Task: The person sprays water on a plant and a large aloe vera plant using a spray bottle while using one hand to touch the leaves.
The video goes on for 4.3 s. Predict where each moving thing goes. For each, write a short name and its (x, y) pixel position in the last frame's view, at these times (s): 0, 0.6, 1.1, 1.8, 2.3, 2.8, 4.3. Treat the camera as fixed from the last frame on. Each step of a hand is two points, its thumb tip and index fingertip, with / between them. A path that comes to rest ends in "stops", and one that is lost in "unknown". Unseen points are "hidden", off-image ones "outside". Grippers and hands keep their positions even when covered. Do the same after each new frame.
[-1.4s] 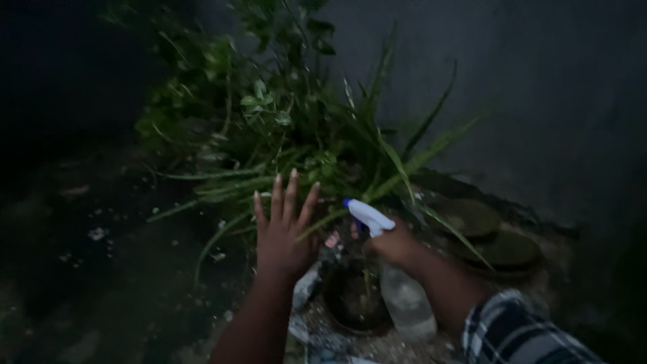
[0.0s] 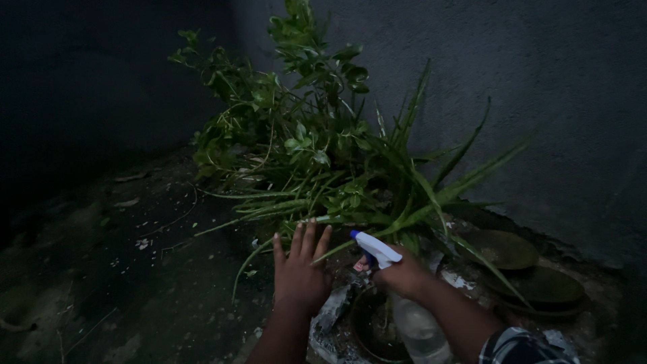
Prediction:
clear spray bottle with white and blue nozzle: (406, 303) (409, 302) (417, 303) (426, 302) (426, 303) (424, 305) (446, 306)
left hand: (329, 272)/(326, 227) (331, 269)/(329, 224) (344, 256)/(333, 214) (333, 263)/(332, 219) (337, 266)/(338, 224) (334, 269)/(343, 224) (330, 273)/(341, 226)
right hand: (376, 282)/(362, 262) (373, 275)/(366, 257) (384, 281)/(375, 254) (394, 275)/(389, 258) (391, 274)/(387, 260) (392, 281)/(392, 254) (412, 265)/(411, 256)

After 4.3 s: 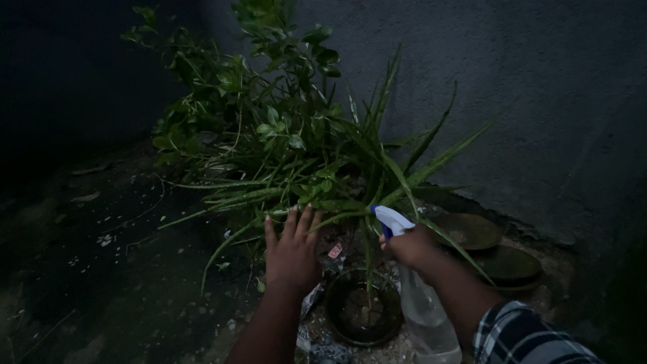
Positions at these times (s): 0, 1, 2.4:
left hand: (307, 259)/(316, 211) (321, 257)/(327, 209) (320, 253)/(327, 216)

